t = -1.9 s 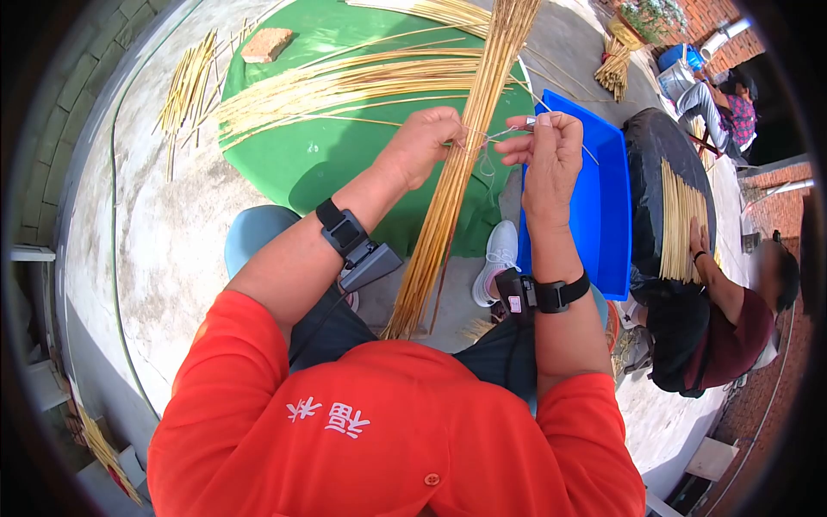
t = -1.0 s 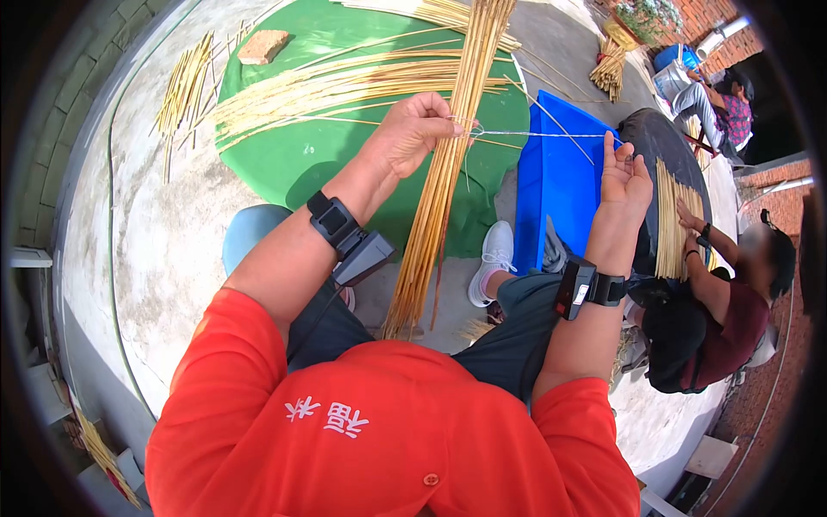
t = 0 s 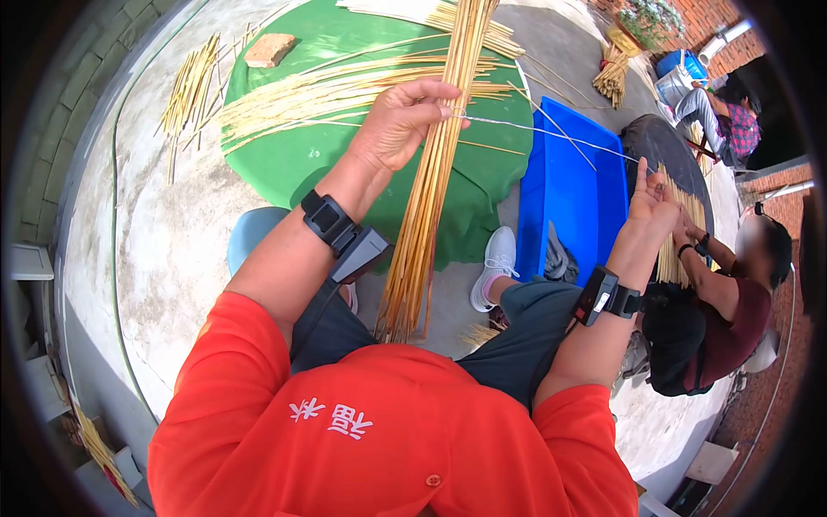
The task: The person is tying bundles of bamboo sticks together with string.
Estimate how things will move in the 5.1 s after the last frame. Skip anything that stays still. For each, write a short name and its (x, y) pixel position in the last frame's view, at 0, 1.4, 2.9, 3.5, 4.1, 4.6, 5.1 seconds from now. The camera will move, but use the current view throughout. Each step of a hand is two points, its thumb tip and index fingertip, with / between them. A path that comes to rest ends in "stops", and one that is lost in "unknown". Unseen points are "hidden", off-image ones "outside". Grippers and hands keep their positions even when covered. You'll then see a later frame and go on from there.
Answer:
long bundle of bamboo sticks: (446, 129) (466, 148) (473, 150) (472, 153) (472, 150) (495, 158) (561, 208)
thin white string: (545, 132) (483, 167) (484, 171) (491, 159) (492, 147) (508, 159) (553, 228)
left hand: (448, 107)/(455, 90) (473, 144)/(488, 124) (472, 138)/(491, 128) (479, 146)/(491, 129) (479, 142)/(479, 133) (501, 148)/(481, 135) (537, 224)/(529, 209)
right hand: (664, 182)/(660, 179) (496, 154)/(495, 144) (495, 152)/(495, 145) (497, 153)/(496, 147) (501, 144)/(504, 143) (524, 119)/(527, 118) (581, 189)/(590, 186)

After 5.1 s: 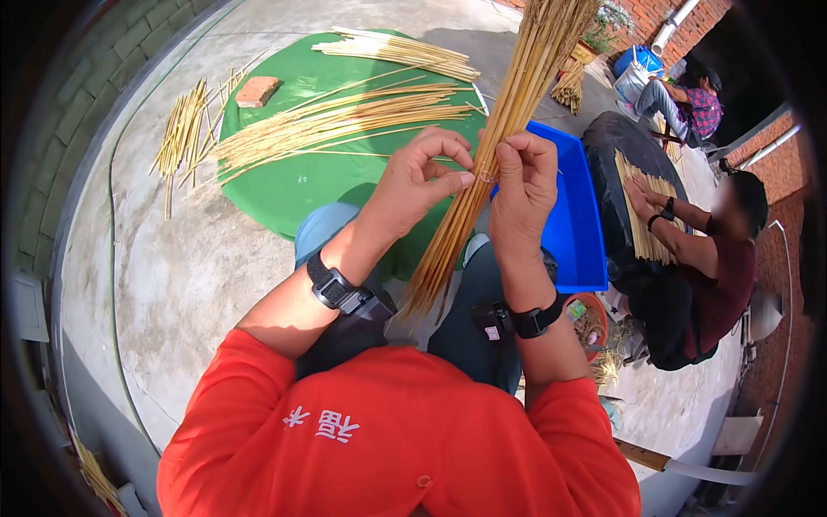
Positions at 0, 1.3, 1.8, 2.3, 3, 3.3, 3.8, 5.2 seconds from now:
long bundle of bamboo sticks: (488, 162) (457, 198) (458, 197) stops
thin white string: (486, 177) (460, 217) (466, 203) (469, 199) stops
left hand: (474, 177)/(465, 167) (437, 201)/(433, 201) (439, 197)/(433, 199) (445, 199)/(438, 196) (449, 201)/(443, 200) (451, 203)/(445, 197) (451, 202)/(445, 180) (454, 205)/(443, 178)
right hand: (500, 143)/(506, 140) (474, 226)/(477, 224) (495, 198)/(498, 192) (499, 182)/(503, 177) (506, 172)/(510, 167) (505, 170)/(510, 165) (510, 172)/(513, 167) (511, 174)/(518, 166)

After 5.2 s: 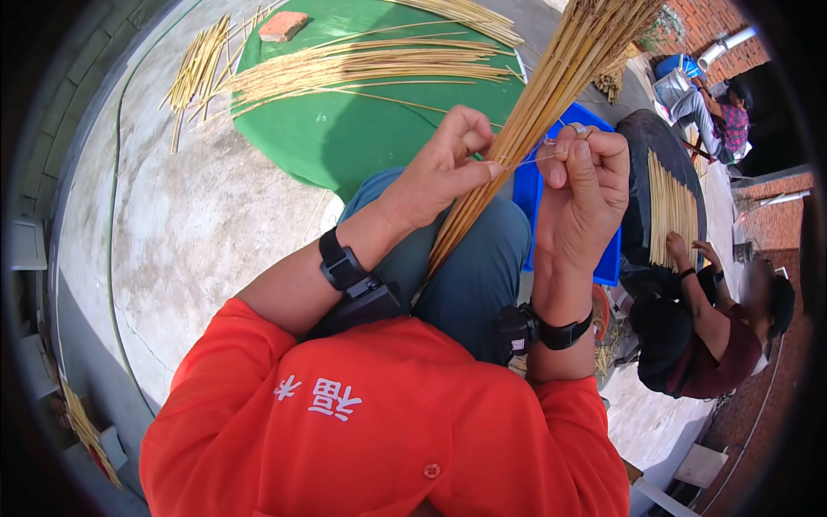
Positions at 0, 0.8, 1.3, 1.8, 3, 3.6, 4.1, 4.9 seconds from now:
thin white string: (527, 160) (525, 157) (529, 158) (460, 245) (498, 171) (487, 173) (482, 177) (494, 165)
left hand: (499, 165)/(490, 132) (494, 174)/(482, 133) (500, 174)/(481, 131) (477, 180)/(470, 185) (471, 172)/(473, 165) (468, 165)/(470, 164) (472, 164)/(475, 172) (481, 164)/(485, 161)
right hand: (578, 143)/(586, 136) (587, 134)/(589, 132) (588, 133)/(586, 133) (486, 240)/(489, 233) (522, 181)/(520, 166) (502, 177)/(506, 170) (493, 178)/(502, 171) (506, 161)/(513, 154)

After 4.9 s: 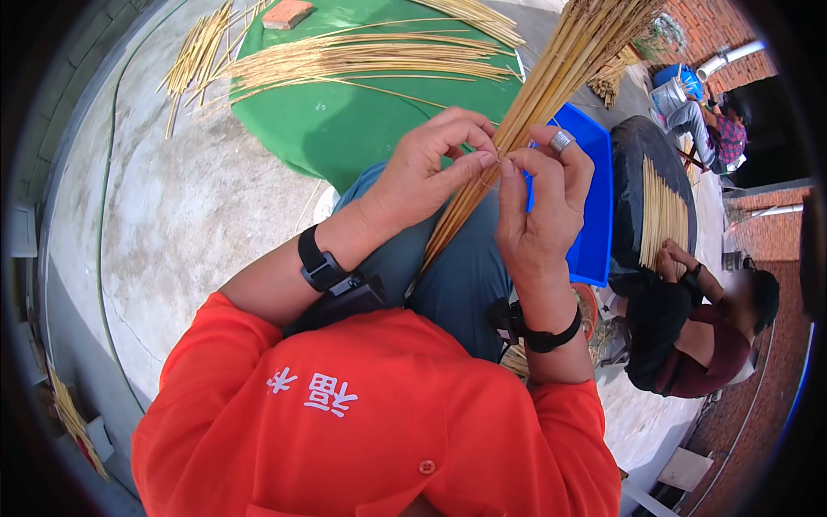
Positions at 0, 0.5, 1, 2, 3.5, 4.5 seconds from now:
thin white string: (499, 158) (568, 173) (581, 178) (584, 180) (600, 191) (618, 166)
right hand: (511, 154)/(520, 147) (700, 206)/(678, 199) (702, 230)/(693, 227) (708, 231)/(701, 228) (717, 251)/(722, 239) (752, 230)/(763, 214)

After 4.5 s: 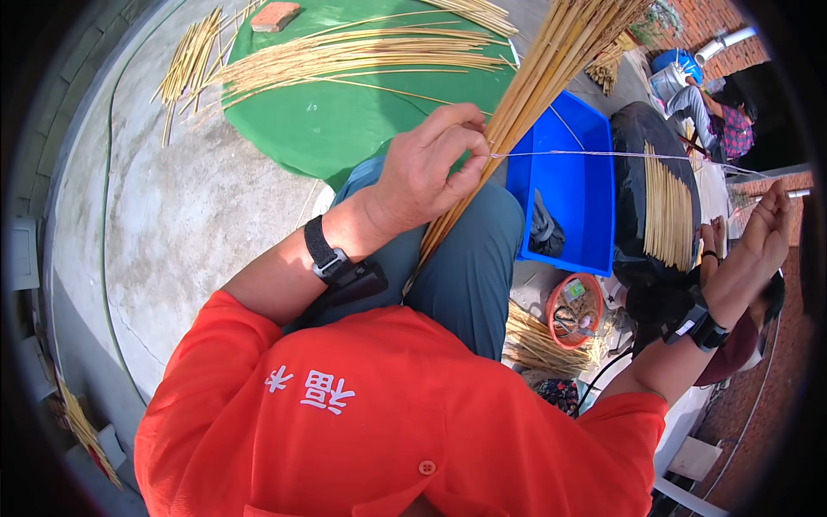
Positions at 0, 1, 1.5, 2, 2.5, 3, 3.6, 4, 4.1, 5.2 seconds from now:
long bundle of bamboo sticks: (496, 143) (500, 149) (503, 148) (495, 152) (497, 151) (499, 151) (494, 147) (475, 144) (471, 137) (526, 118)
thin white string: (614, 154) (625, 159) (632, 160) (629, 162) (633, 188) (653, 232) (654, 223) (655, 227) (662, 225) (590, 262)
left hand: (476, 155)/(480, 145) (483, 160)/(489, 129) (495, 162)/(512, 122) (489, 173)/(505, 123) (493, 160)/(509, 120) (488, 161)/(510, 120) (483, 159)/(508, 118) (490, 156)/(509, 123) (494, 154)/(510, 122) (581, 261)/(581, 196)

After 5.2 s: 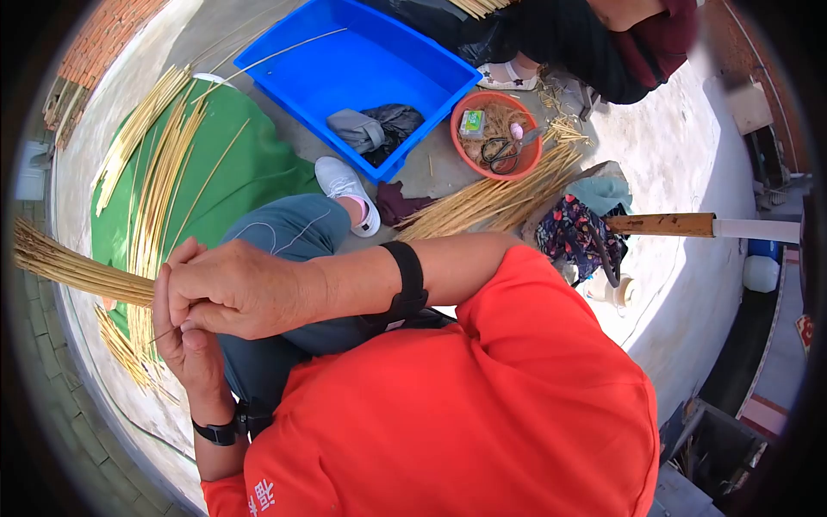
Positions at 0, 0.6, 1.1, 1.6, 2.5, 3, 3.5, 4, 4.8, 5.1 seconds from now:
long bundle of bamboo sticks: (119, 284) (144, 286) stops
thin white string: (265, 237) (224, 326) (154, 384) (182, 366) (182, 328) (168, 323) (171, 335) (162, 336) (149, 316) (148, 316)
black scissors: (504, 151) (505, 146) (507, 149) (510, 148) (479, 169) (292, 248) (203, 340) (192, 344) (157, 348) (157, 344)
left hand: (186, 340)/(167, 258) (101, 373)/(118, 378) (117, 408)/(121, 400) (115, 411)/(117, 400) (157, 306)/(155, 316) (155, 312)/(158, 318) (143, 320)/(148, 320) (144, 326)/(151, 325) (150, 320)/(156, 322) (148, 320)/(156, 321)
right hand: (192, 322)/(192, 312) (485, 140)/(495, 139) (490, 151)/(490, 147) (503, 147)/(510, 138) (462, 180)/(473, 178) (320, 267)/(315, 232) (229, 353)/(247, 315) (216, 344)/(243, 330) (169, 318)/(207, 324) (168, 315)/(209, 320)

